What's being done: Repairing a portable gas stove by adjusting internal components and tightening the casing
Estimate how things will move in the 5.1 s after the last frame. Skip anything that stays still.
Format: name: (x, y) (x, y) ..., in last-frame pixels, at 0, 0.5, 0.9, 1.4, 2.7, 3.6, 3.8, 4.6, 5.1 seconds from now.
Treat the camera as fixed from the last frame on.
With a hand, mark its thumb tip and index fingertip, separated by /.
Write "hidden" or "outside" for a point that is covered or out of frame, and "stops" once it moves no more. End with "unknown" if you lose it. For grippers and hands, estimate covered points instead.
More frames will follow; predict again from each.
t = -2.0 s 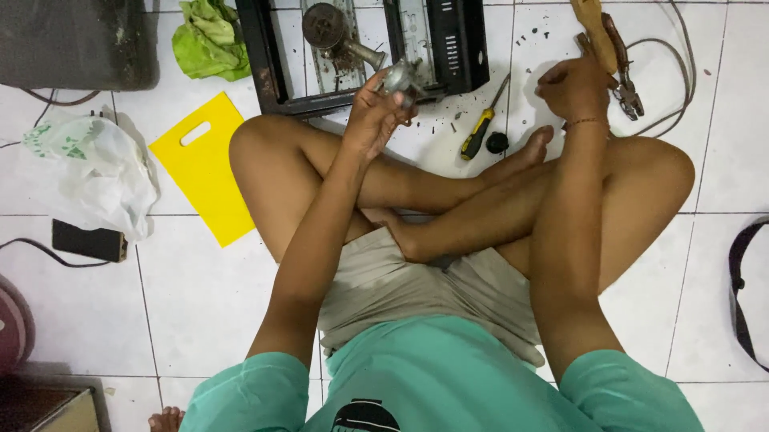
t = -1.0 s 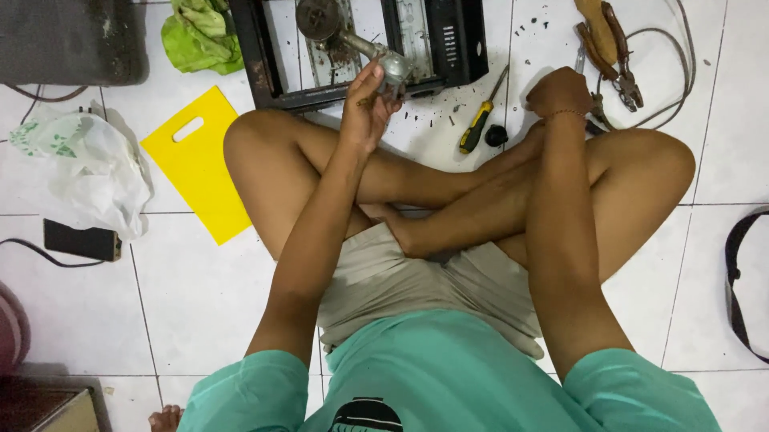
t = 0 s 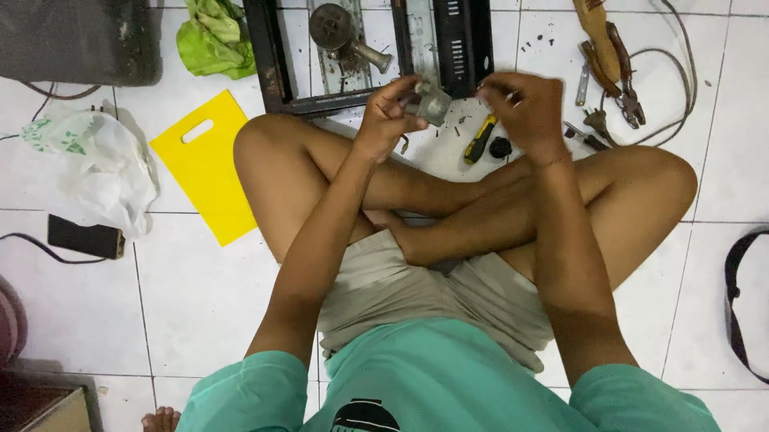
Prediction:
silver metal gas regulator valve: (430, 104) (425, 102) (425, 104) (425, 103) (424, 98) (385, 77) (382, 76) (395, 87) (399, 89)
left hand: (423, 126)/(420, 79) (432, 125)/(422, 83) (439, 125)/(417, 73) (439, 120)/(425, 83) (436, 118)/(429, 78) (362, 73)/(405, 77) (360, 74)/(395, 80) (388, 84)/(413, 85) (381, 82)/(422, 79)
right hand: (483, 94)/(483, 78) (451, 110)/(451, 98) (450, 111)/(449, 97) (449, 110)/(448, 100) (438, 112)/(443, 103) (563, 87)/(563, 83) (534, 101)/(541, 106) (527, 113)/(539, 113) (535, 111)/(542, 109)

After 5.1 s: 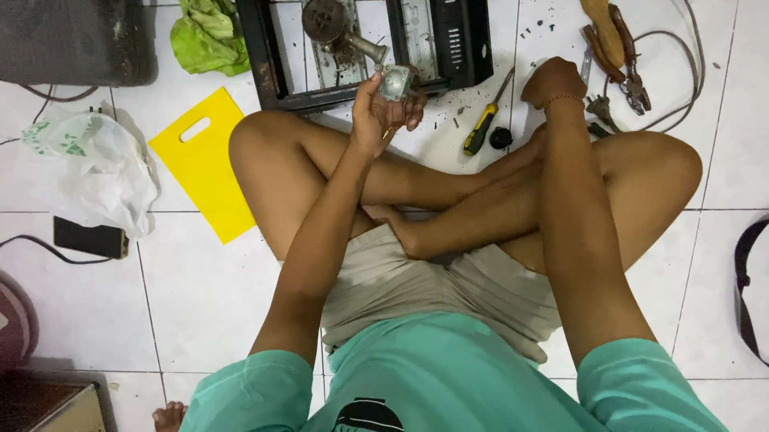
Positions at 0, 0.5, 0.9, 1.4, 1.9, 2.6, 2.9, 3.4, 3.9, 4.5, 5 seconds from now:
silver metal gas regulator valve: (394, 83) (397, 83) (397, 83) (399, 85) (410, 87) (419, 97) (419, 98) (417, 93) (419, 95) (427, 87) (394, 62)
left hand: (375, 75)/(417, 72) (384, 84)/(417, 79) (383, 83)/(416, 72) (386, 85)/(418, 72) (395, 79)/(425, 98) (393, 69)/(428, 115) (393, 68)/(430, 108) (392, 66)/(440, 98) (393, 72)/(434, 104) (427, 105)/(431, 90) (403, 79)/(396, 67)
right hand: (537, 100)/(544, 99) (533, 97)/(545, 97) (529, 97)/(543, 96) (538, 94)/(544, 95) (531, 53)/(530, 50) (441, 102)/(439, 81) (438, 110)/(437, 83) (438, 102)/(435, 77) (439, 109)/(436, 82) (441, 105)/(440, 69) (481, 44)/(501, 36)

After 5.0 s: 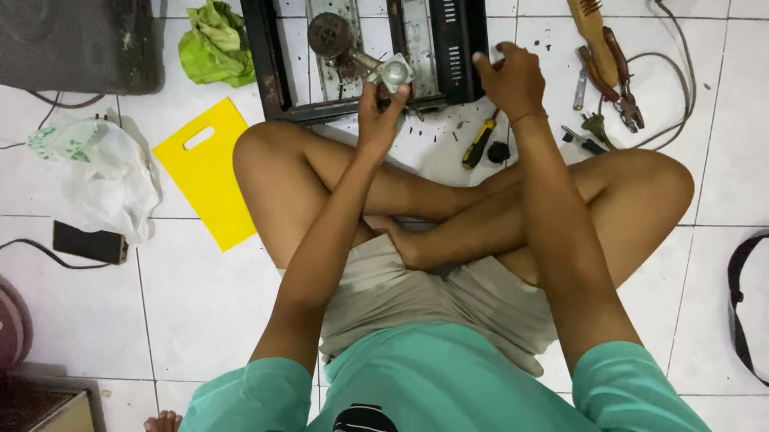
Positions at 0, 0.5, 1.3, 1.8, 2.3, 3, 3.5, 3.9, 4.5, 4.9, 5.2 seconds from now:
silver metal gas regulator valve: (395, 73) (407, 81) (411, 84) (404, 80) (404, 81) (406, 78) (412, 83) (429, 65) (408, 70) (398, 68) (398, 69)
black portable gas stove body: (367, 54) (378, 58) stops
round black stove knob: (497, 152) (497, 152) (497, 152) (497, 152) (497, 152) (497, 152) (491, 144) (496, 128) (431, 64) stops
left hand: (404, 90)/(398, 78) (413, 98)/(408, 87) (416, 101)/(412, 86) (407, 92)/(406, 90) (408, 94)/(407, 89) (409, 92)/(409, 86) (417, 98)/(416, 89) (435, 86)/(428, 56) (395, 66)/(421, 60) (381, 60)/(412, 62) (383, 61)/(415, 64)
right hand: (480, 58)/(498, 50) (503, 81)/(508, 90) (460, 136)/(469, 131) (479, 121)/(484, 118) (524, 147)/(515, 144) (518, 140)/(526, 139) (505, 141)/(511, 138) (511, 127)/(514, 124) (436, 78)/(441, 80) (434, 82)/(432, 65) (435, 83)/(439, 62)

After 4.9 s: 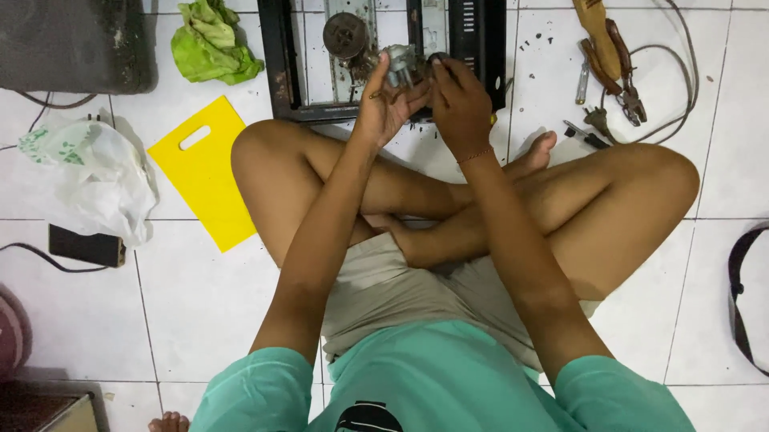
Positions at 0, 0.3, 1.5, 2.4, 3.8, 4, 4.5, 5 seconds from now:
silver metal gas regulator valve: (400, 65) (399, 66) (402, 55) (412, 75) (438, 78) (434, 87) (432, 74) (430, 91)
round black stove knob: (437, 61) (438, 64) (552, 75) hidden (541, 110) stops
left hand: (383, 57)/(414, 59) (384, 58)/(417, 61) (398, 66)/(411, 58) (406, 93)/(418, 59) (430, 99)/(422, 60) (438, 107)/(432, 62) (432, 91)/(424, 49) (408, 72)/(440, 100)
right hand: (436, 79)/(434, 62) (437, 79)/(442, 59) (576, 60)/(568, 64) (500, 53)/(499, 47) (436, 102)/(447, 52) (439, 108)/(434, 59) (439, 99)/(455, 80) (443, 108)/(442, 65)

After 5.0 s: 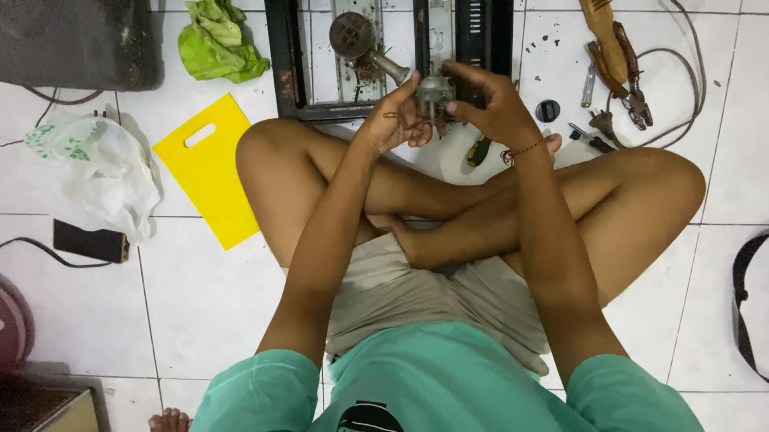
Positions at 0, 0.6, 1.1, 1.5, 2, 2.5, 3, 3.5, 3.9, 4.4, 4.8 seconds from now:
silver metal gas regulator valve: (434, 92) (435, 95) (434, 98) (436, 95) (431, 90) (447, 76) (451, 82) (458, 65) (453, 74) (471, 78) (478, 77)
left hand: (412, 73)/(444, 101) (415, 73)/(441, 113) (417, 73)/(439, 104) (419, 73)/(439, 104) (411, 74)/(433, 94) (413, 85)/(429, 67) (386, 62)/(394, 38) (299, 67)/(270, 55) (293, 64)/(284, 63) (301, 55)/(274, 41) (302, 51)/(271, 33)
right hand: (447, 110)/(447, 66) (461, 80)/(458, 46) (456, 85)/(459, 47) (464, 73)/(452, 53) (447, 88)/(444, 63) (446, 97)/(458, 54) (458, 94)/(466, 61) (453, 69)/(466, 41) (454, 86)/(452, 45) (472, 90)/(469, 50) (482, 90)/(475, 50)

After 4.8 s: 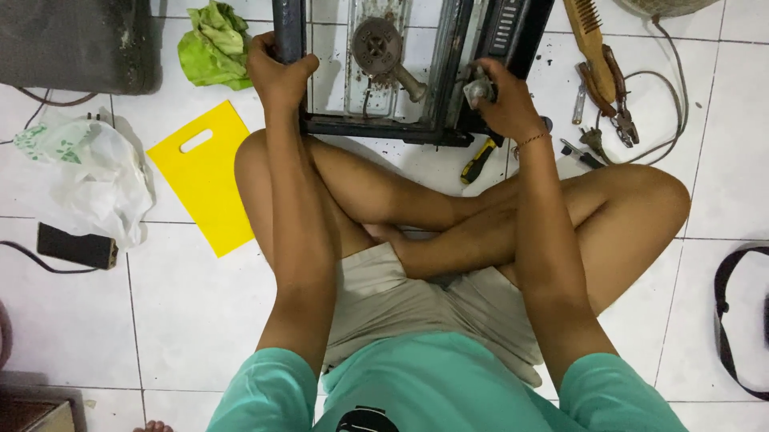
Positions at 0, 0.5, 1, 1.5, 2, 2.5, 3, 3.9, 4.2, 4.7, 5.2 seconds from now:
silver metal gas regulator valve: (478, 90) (484, 90) (484, 81) (483, 79) (484, 84) (487, 77) (489, 81) (477, 78) (474, 85) (473, 81) (470, 72)
left hand: (309, 58)/(279, 39) (317, 64)/(284, 40) (319, 64)/(281, 33) (316, 67)/(280, 33) (332, 59)/(282, 34) (324, 62)/(280, 40) (320, 63)/(279, 41) (313, 64)/(281, 40) (311, 64)/(283, 43) (310, 67)/(294, 43) (309, 67)/(298, 50)
right hand: (482, 102)/(476, 64) (487, 105)/(481, 64) (483, 94)/(484, 54) (482, 92)/(489, 49) (481, 91)/(486, 73) (477, 75)/(488, 59) (477, 84)/(487, 64) (471, 86)/(470, 54) (465, 90)/(473, 67) (465, 86)/(469, 62) (465, 76)/(469, 53)

